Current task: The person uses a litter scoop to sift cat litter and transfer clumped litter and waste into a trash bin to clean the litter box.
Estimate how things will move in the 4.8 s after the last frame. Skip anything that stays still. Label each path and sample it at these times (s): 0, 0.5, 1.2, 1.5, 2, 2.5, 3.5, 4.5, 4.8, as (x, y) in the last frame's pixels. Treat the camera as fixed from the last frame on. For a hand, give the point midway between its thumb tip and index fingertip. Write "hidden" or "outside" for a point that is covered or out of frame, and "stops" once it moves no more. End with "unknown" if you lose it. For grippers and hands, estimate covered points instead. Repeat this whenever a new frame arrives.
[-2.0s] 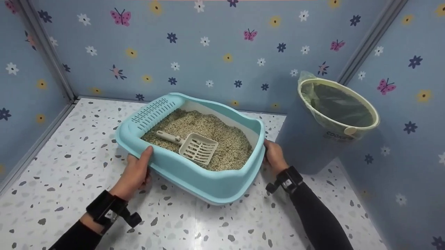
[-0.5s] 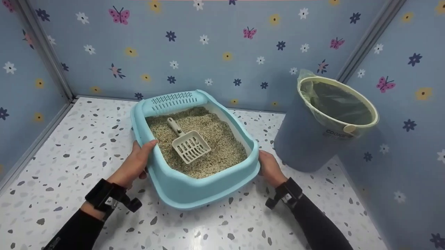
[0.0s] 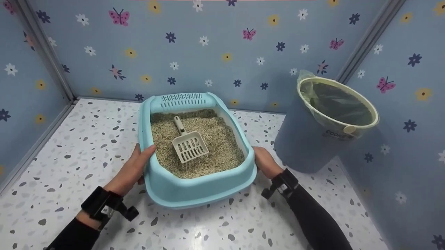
light blue litter box: (196, 149) (198, 150) (200, 157) stops
beige slotted litter scoop: (188, 143) (188, 143) (188, 143) (188, 143) (188, 143) (191, 149) (186, 148) (178, 122) (179, 119)
left hand: (147, 136) (147, 137) (150, 141) (154, 142) stops

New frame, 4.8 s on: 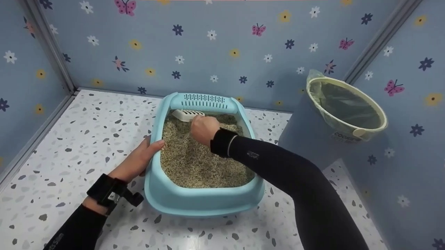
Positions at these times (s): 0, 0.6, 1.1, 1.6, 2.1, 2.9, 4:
beige slotted litter scoop: (190, 117) (185, 120) (187, 139) (190, 120) (205, 122) (203, 119) hidden
right hand: (197, 124) (191, 129) (203, 143) (202, 123) (214, 133) (215, 124) unknown

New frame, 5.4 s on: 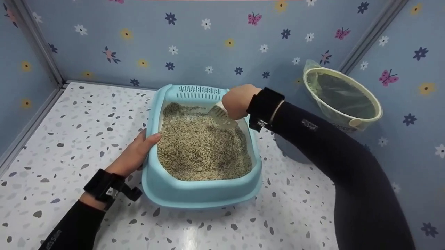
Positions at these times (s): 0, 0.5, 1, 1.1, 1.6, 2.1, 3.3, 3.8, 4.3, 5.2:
beige slotted litter scoop: (219, 110) (240, 147) (235, 153) (235, 154) (226, 156) (211, 154) (194, 151) (188, 152) (187, 150) (180, 147)
right hand: (234, 109) (242, 120) (237, 137) (237, 137) (232, 142) (221, 143) (200, 146) (193, 148) (193, 145) (194, 140)

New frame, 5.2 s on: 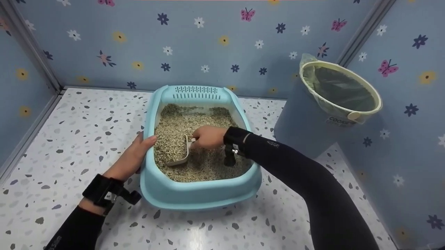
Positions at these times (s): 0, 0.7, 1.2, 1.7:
beige slotted litter scoop: (178, 149) (176, 146) (182, 131) (189, 122)
right hand: (192, 140) (193, 139) (204, 129) (207, 125)

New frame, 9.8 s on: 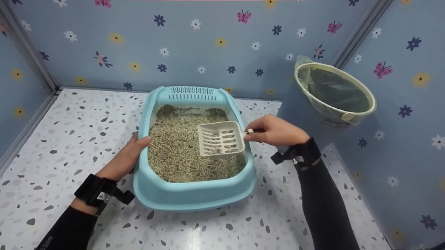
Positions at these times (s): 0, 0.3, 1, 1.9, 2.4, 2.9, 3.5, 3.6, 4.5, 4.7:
beige slotted litter scoop: hidden (212, 141) (222, 125) (274, 91) (318, 71) (333, 71) (330, 76) (329, 75) (256, 90) (235, 105)

